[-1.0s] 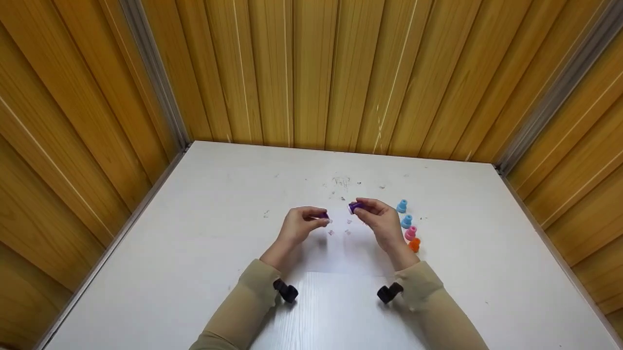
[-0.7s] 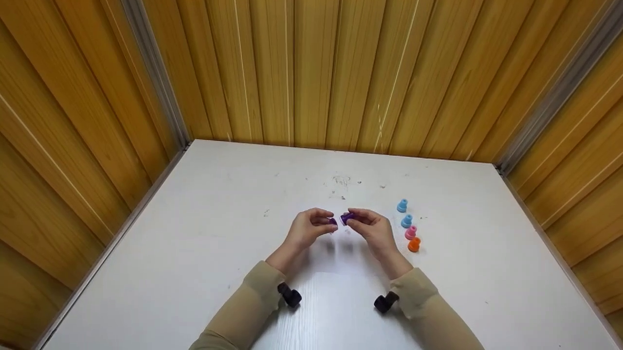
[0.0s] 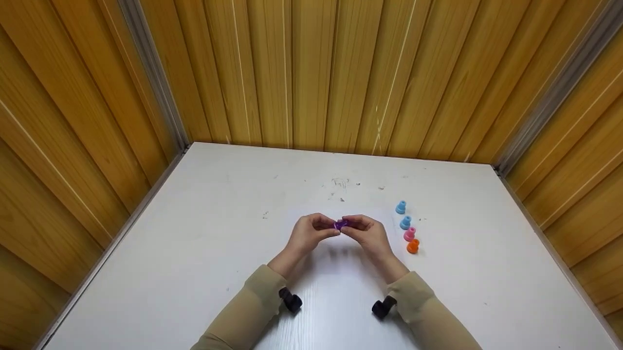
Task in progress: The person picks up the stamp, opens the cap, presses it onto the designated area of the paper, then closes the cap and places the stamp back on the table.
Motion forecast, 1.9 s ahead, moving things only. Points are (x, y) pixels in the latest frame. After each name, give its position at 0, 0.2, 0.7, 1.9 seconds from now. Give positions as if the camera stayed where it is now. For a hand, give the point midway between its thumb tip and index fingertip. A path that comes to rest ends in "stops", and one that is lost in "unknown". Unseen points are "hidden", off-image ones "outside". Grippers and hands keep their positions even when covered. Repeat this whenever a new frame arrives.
purple stamp: (344, 224) (343, 225) (343, 223) (400, 232)
purple stamp cap: (337, 226) (337, 227) (337, 227) (394, 236)
left hand: (342, 232) (343, 233) (334, 226) (322, 245)
right hand: (347, 227) (347, 228) (349, 225) (405, 233)

